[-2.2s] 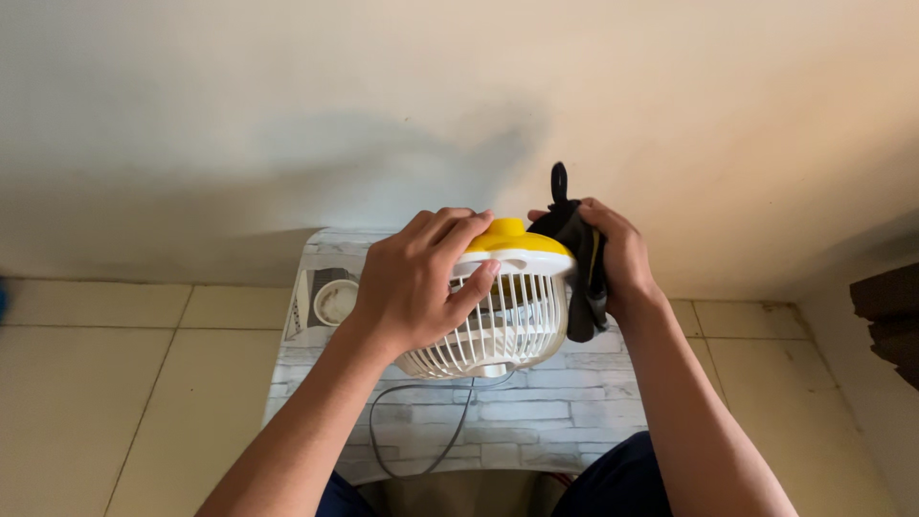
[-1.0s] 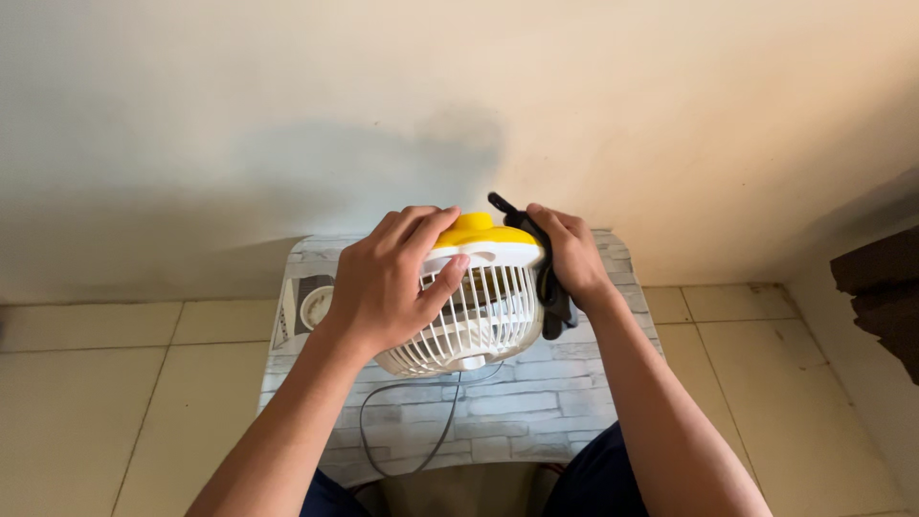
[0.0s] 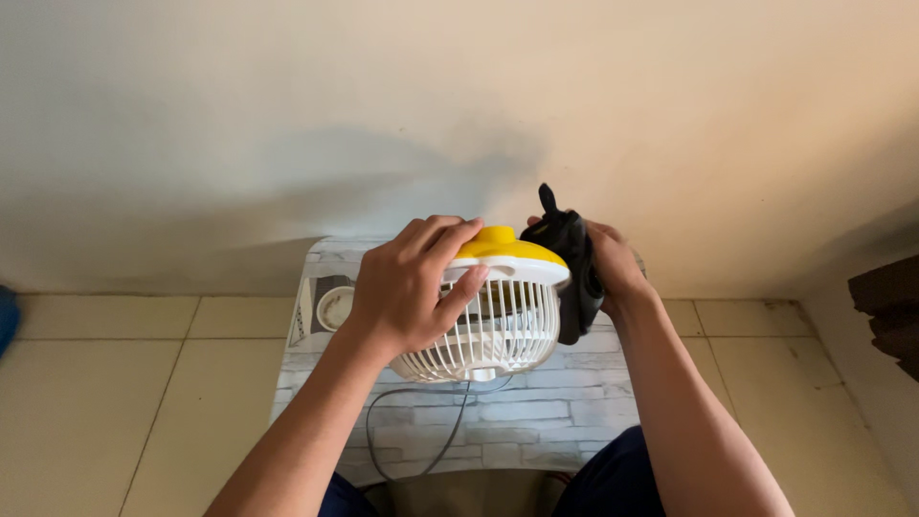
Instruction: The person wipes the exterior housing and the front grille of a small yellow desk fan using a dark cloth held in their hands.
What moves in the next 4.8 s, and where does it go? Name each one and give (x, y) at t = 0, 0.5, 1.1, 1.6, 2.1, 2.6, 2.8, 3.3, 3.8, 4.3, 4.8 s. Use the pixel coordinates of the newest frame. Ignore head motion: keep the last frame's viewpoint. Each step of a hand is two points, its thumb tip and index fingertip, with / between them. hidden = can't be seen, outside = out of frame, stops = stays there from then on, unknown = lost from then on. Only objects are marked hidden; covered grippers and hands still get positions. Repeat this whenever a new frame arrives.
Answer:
dark cloth with hanging loop: (573, 266) (493, 252) (477, 260) (547, 256) (573, 303) (582, 263) (547, 249) (473, 254) (557, 257) (571, 288) (569, 255)
left hand: (486, 265)/(477, 226) (476, 277)/(471, 234) (463, 283)/(465, 242) (494, 267)/(479, 223) (492, 265)/(477, 222) (492, 264)/(477, 223) (492, 261)/(478, 224) (465, 271)/(461, 242) (495, 263)/(479, 221) stops
right hand: (576, 221)/(540, 221) (516, 180)/(474, 186) (447, 291)/(476, 188) (551, 219)/(549, 230) (566, 259)/(550, 270) (596, 211)/(567, 217) (558, 202)/(535, 226) (457, 238)/(455, 195) (566, 213)/(555, 233) (567, 244)/(543, 251) (589, 214)/(562, 211)

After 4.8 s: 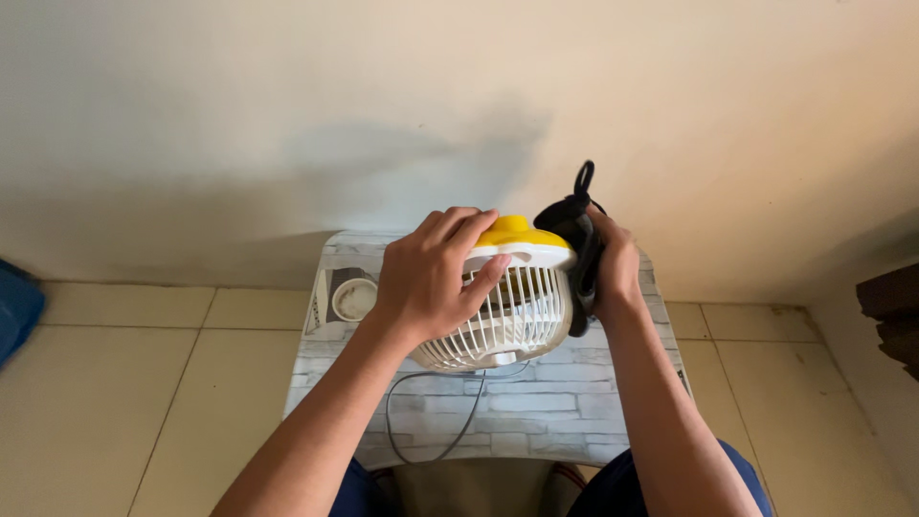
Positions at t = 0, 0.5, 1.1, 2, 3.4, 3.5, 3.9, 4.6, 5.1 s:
dark cloth with hanging loop: (579, 251) (469, 248) (565, 251) (577, 250) (575, 307) (574, 305) (583, 269) (503, 242) (576, 256)
left hand: (508, 256)/(491, 217) (490, 267)/(481, 238) (505, 256)/(489, 213) (500, 254)/(485, 212) (501, 254)/(491, 213) (500, 253)/(490, 212) (498, 257)/(490, 216) (479, 261)/(482, 221) (500, 253)/(489, 209)
right hand: (600, 212)/(573, 208) (452, 240)/(450, 201) (575, 205)/(562, 216) (597, 204)/(569, 207) (576, 264)/(559, 271) (573, 265)/(557, 272) (605, 222)/(578, 230) (493, 221)/(497, 183) (591, 216)/(567, 230)

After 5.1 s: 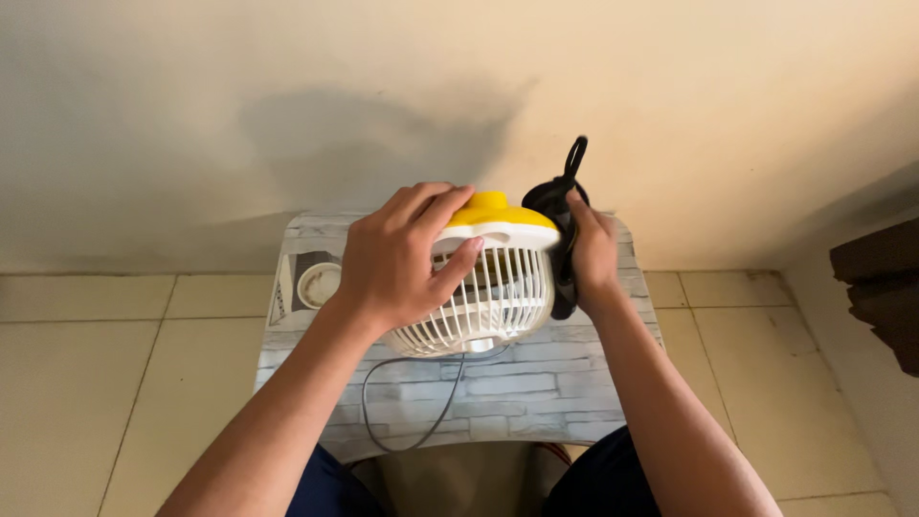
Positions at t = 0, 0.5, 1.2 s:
dark cloth with hanging loop: (560, 237) (563, 265) (449, 253)
left hand: (478, 239)/(466, 191) (479, 239)/(467, 193) (452, 257)/(449, 230)
right hand: (575, 194)/(550, 210) (568, 223)/(542, 232) (439, 240)/(432, 189)

